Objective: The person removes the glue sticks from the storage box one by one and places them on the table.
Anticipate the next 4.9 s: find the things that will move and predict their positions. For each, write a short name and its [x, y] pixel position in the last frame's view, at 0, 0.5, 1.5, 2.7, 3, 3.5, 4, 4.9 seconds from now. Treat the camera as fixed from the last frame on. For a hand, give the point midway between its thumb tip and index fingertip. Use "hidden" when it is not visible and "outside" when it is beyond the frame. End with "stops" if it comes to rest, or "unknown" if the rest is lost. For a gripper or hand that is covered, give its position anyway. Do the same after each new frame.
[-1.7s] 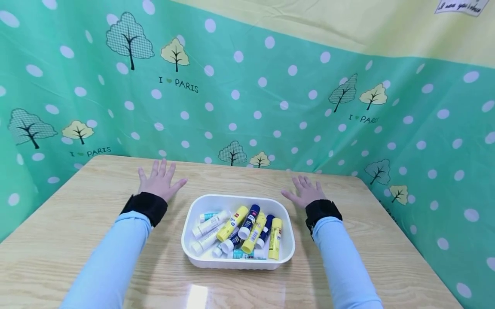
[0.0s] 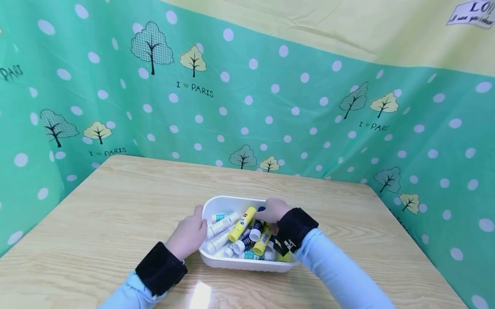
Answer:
dark blue glue stick: [258, 224] [256, 224] [261, 220] [318, 224] [312, 231] [308, 237] stops
right hand: [258, 221] [251, 221] [253, 215] [316, 213] [310, 220] [305, 227] stops

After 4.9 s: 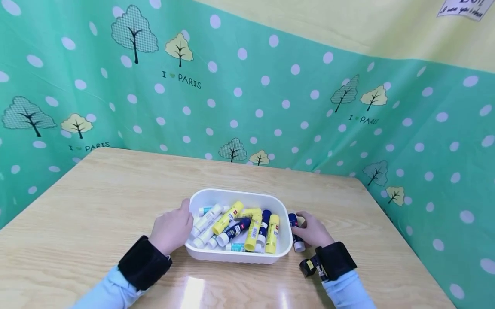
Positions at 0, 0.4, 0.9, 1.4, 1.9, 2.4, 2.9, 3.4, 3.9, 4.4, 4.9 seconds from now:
dark blue glue stick: [295, 233] [295, 232] [295, 232] [293, 234] [293, 237] [293, 240] [293, 243] [291, 236] stops
right hand: [291, 222] [291, 222] [291, 222] [292, 221] [292, 221] [287, 222] [287, 222] [287, 223] [288, 223] [291, 219] [263, 188]

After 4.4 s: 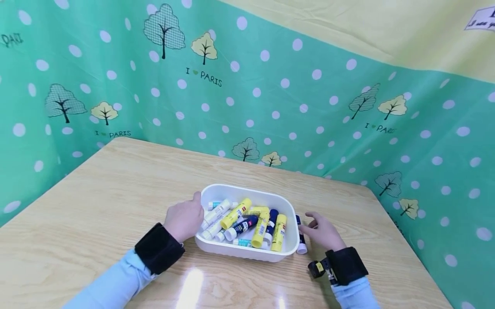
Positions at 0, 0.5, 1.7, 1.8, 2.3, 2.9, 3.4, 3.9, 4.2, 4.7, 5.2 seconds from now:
yellow glue stick: [237, 213] [237, 213] [232, 215] [231, 215] [233, 210] [240, 206] [250, 204] [283, 200] [300, 205] [315, 214] [316, 224]
right hand: [300, 220] [276, 186] [228, 210] [227, 209] [227, 202] [234, 200] [242, 195] [277, 189] [294, 194] [309, 205] [310, 216]

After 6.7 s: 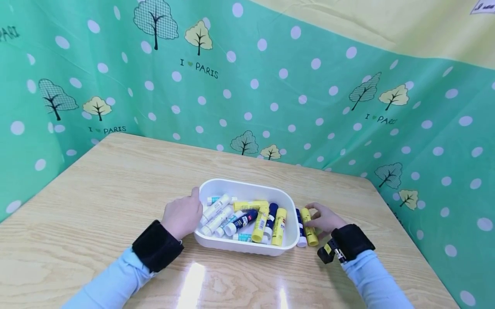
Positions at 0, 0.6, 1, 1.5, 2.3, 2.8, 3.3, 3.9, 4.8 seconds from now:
right hand: [304, 219] [305, 216] [304, 214] [305, 211] [309, 188] [291, 177] [258, 181] [255, 214] [252, 218]

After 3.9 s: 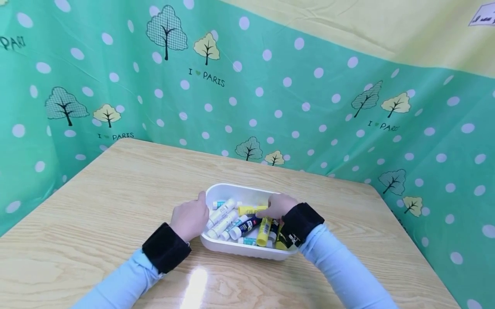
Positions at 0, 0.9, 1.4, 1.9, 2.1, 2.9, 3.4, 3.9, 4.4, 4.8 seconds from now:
yellow glue stick: [265, 229] [267, 228] [267, 226] [267, 219] [269, 214] [319, 210] [332, 222] [330, 227] [327, 232] [325, 233]
right hand: [261, 217] [258, 222] [254, 224] [252, 207] [253, 201] [308, 197] [324, 208] [324, 214] [319, 220] [318, 221]

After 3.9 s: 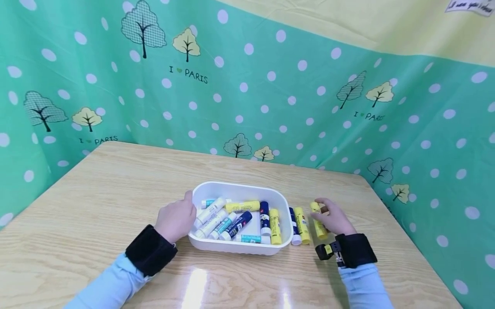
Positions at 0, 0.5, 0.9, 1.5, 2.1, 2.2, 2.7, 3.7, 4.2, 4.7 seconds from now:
yellow glue stick: [318, 221] [315, 225] [313, 226] [310, 226] [309, 225] [310, 225] [310, 230] [310, 230] hidden hidden
right hand: [313, 208] [308, 214] [307, 214] [306, 212] [306, 211] [306, 211] [309, 205] [298, 191] [269, 177] [245, 188]

